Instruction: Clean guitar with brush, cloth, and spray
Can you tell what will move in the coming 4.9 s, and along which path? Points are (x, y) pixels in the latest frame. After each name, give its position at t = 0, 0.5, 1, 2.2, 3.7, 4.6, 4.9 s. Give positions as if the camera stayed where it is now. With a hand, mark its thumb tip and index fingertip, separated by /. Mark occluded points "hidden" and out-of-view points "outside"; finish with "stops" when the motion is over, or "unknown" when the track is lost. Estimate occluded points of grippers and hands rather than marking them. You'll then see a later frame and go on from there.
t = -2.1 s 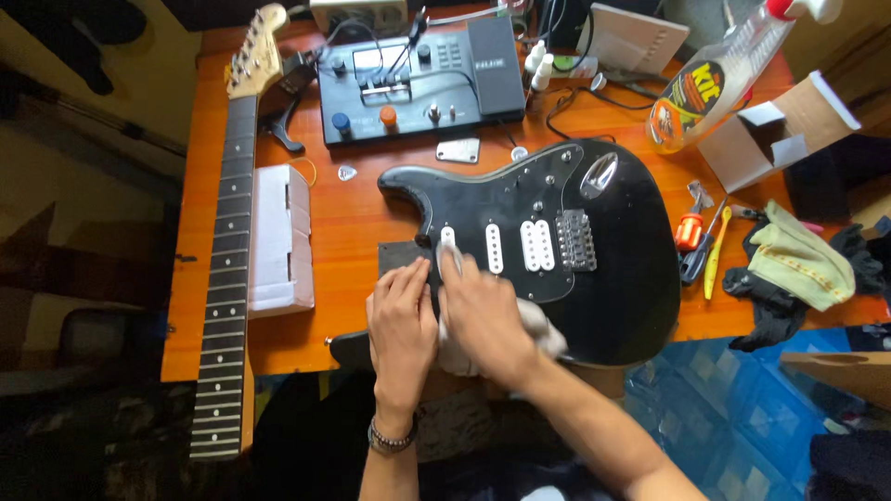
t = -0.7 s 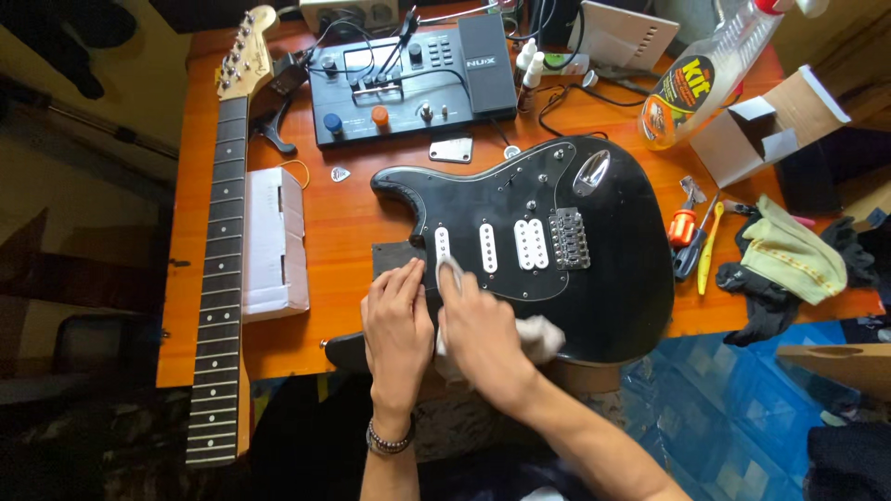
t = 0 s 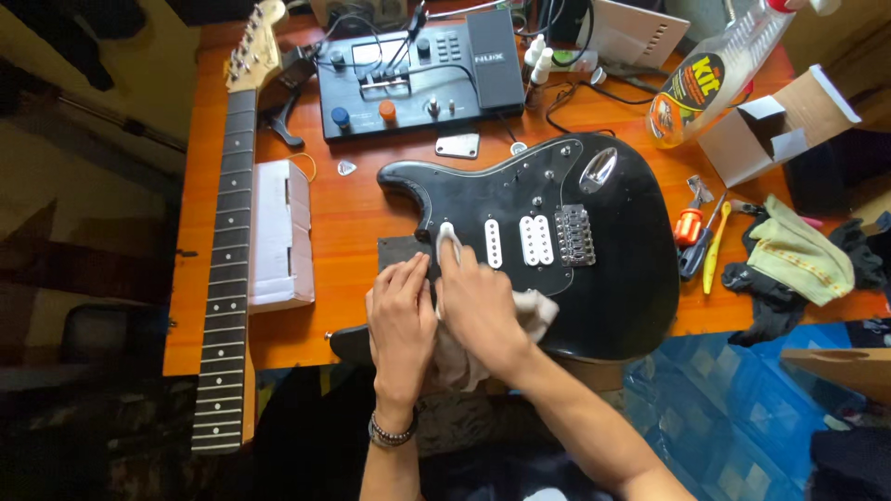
light grey cleaning cloth: (512, 323) (538, 343) (563, 334) (551, 338) (558, 335) (751, 323) outside
left hand: (425, 284)/(429, 257) (424, 283)/(428, 256) (426, 282)/(431, 257) (428, 284)/(431, 255) (429, 287)/(432, 258) (560, 292)/(551, 247) (577, 298)/(559, 245)
right hand: (443, 285)/(446, 239) (456, 325)/(451, 282) (493, 293)/(490, 252) (528, 263)/(530, 226) (555, 265)/(552, 230) (764, 306)/(753, 262) outside

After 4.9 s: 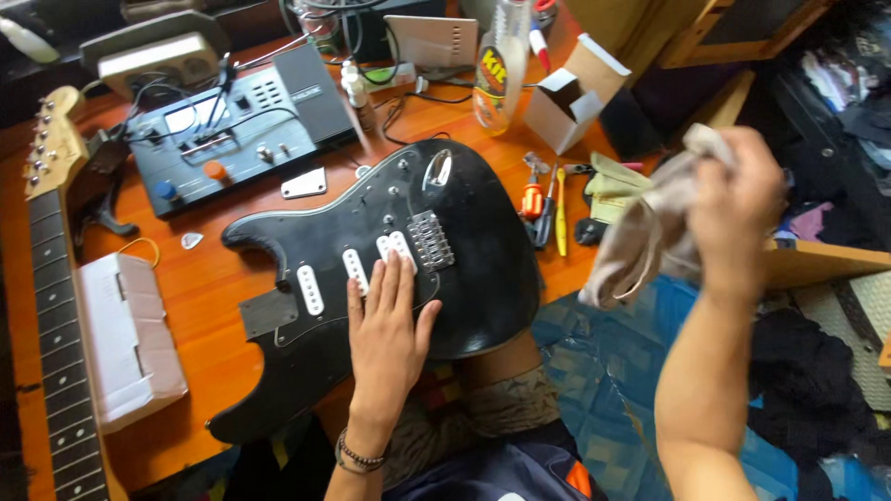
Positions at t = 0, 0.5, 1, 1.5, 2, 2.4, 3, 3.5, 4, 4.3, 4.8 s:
light grey cleaning cloth: (651, 230) (610, 235) (617, 238) (581, 209) stops
small pink-handled brush: (621, 166) (610, 160) (597, 154) (581, 147) (398, 269) (374, 268) (342, 255) (340, 267) (338, 256) (341, 256) (338, 235)
left hand: (438, 304)/(407, 259) (435, 305)/(408, 261) (423, 315)/(416, 286) (415, 331)/(413, 307) stops
right hand: (712, 164)/(702, 146) (623, 164)/(639, 158) (584, 171)/(586, 166) (597, 136)/(603, 137) (417, 260)/(414, 265) (381, 271)/(375, 273) (331, 258)/(336, 263) (334, 279)/(342, 273) (325, 267)/(339, 259) (331, 271)/(340, 261) (323, 244)/(337, 236)

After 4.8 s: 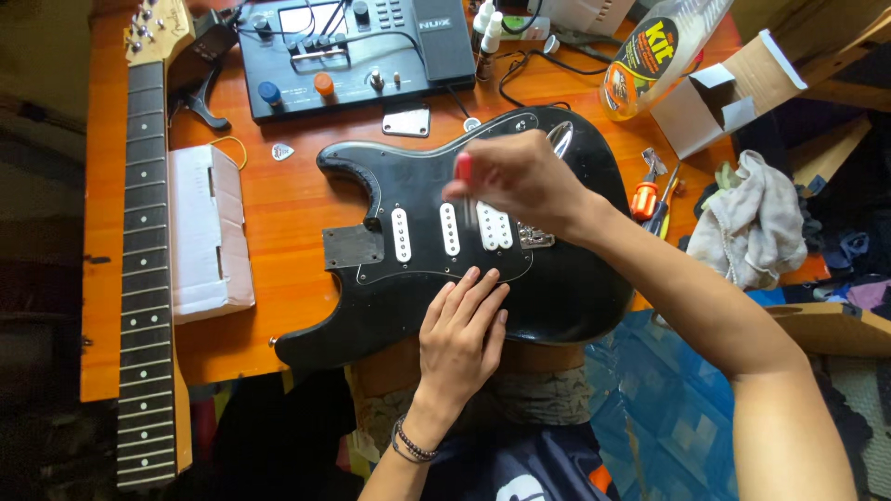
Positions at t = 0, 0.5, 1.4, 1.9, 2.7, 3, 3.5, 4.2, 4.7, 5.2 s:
small pink-handled brush: (465, 186) (469, 166) (474, 168) (472, 204) (472, 209) (471, 209) (546, 208) (559, 201) (567, 201) (568, 208)
right hand: (447, 192)/(462, 187) (454, 173)/(464, 174) (460, 179)/(476, 177) (457, 213)/(470, 206) (453, 219)/(470, 210) (453, 219)/(466, 211) (533, 208)/(540, 204) (548, 200)/(555, 196) (559, 196)/(565, 195) (558, 200)/(561, 203)

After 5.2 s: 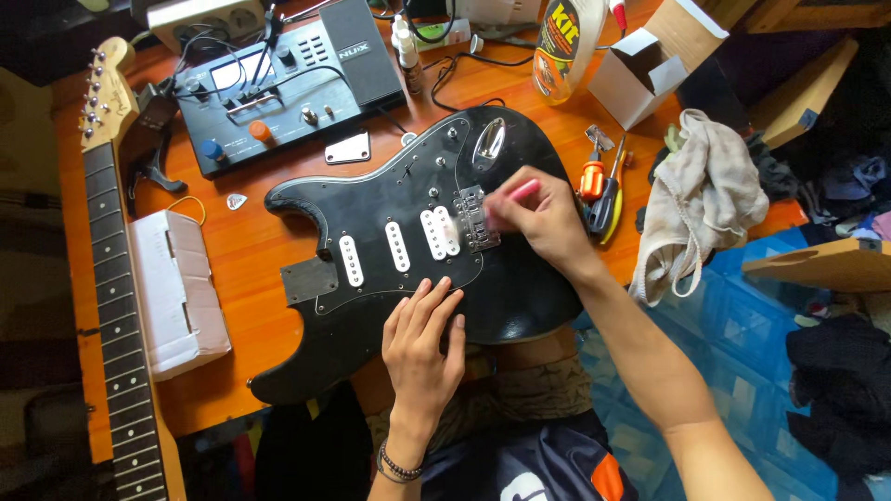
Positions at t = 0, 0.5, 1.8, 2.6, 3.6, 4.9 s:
small pink-handled brush: (498, 207) (501, 206) (497, 208) (483, 238) (670, 179) (799, 149)
right hand: (486, 201)/(492, 203) (486, 205)/(495, 205) (479, 204)/(492, 206) (468, 239)/(470, 236) (640, 175)/(636, 173) (798, 142)/(799, 139)

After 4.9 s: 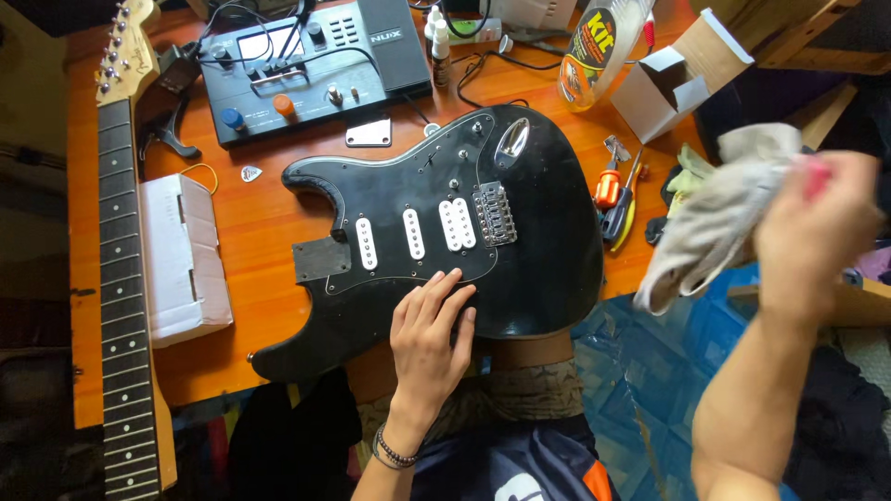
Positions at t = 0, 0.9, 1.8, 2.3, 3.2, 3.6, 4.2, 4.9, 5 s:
light grey cleaning cloth: (717, 212) (518, 228) (498, 244) (502, 215) (506, 218) (510, 214) (513, 206) (542, 196) (540, 204)
small pink-handled brush: (812, 175) (468, 220) (503, 195) (497, 285) (502, 280) (499, 283) (500, 281) (560, 259) (532, 277)
right hand: (812, 169)/(813, 166) (462, 224)/(464, 210) (497, 202)/(493, 187) (484, 283)/(490, 272) (494, 278)/(477, 263) (487, 282)/(474, 270) (494, 279)/(471, 264) (541, 266)/(525, 248) (514, 276)/(498, 260)

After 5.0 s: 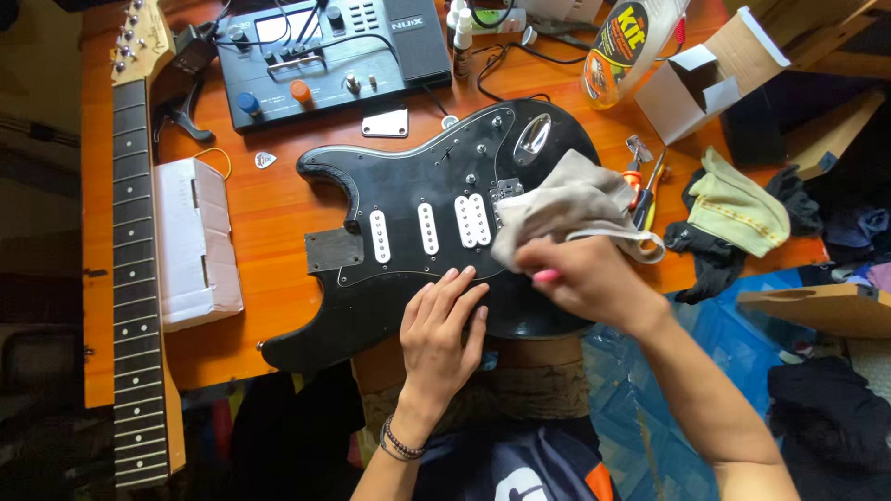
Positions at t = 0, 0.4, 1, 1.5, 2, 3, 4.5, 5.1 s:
light grey cleaning cloth: (572, 206) (572, 213) (585, 215) (564, 243) (554, 241) (554, 240) (556, 237) (637, 191)
small pink-handled brush: (548, 277) (536, 282) (560, 287) (506, 320) (478, 307) (505, 299) (497, 295) (728, 164)
left hand: (484, 307)/(487, 285) (486, 308)/(489, 286) (485, 306)/(488, 286) (482, 310)/(483, 295) (456, 317)/(447, 285) (450, 321)/(440, 288) (449, 324)/(442, 289) (479, 299)/(466, 259)
right hand: (530, 275)/(515, 258) (528, 286)/(528, 270) (548, 290)/(539, 268) (491, 318)/(494, 302) (469, 307)/(467, 292) (498, 297)/(491, 283) (488, 293)/(482, 279) (716, 150)/(707, 139)

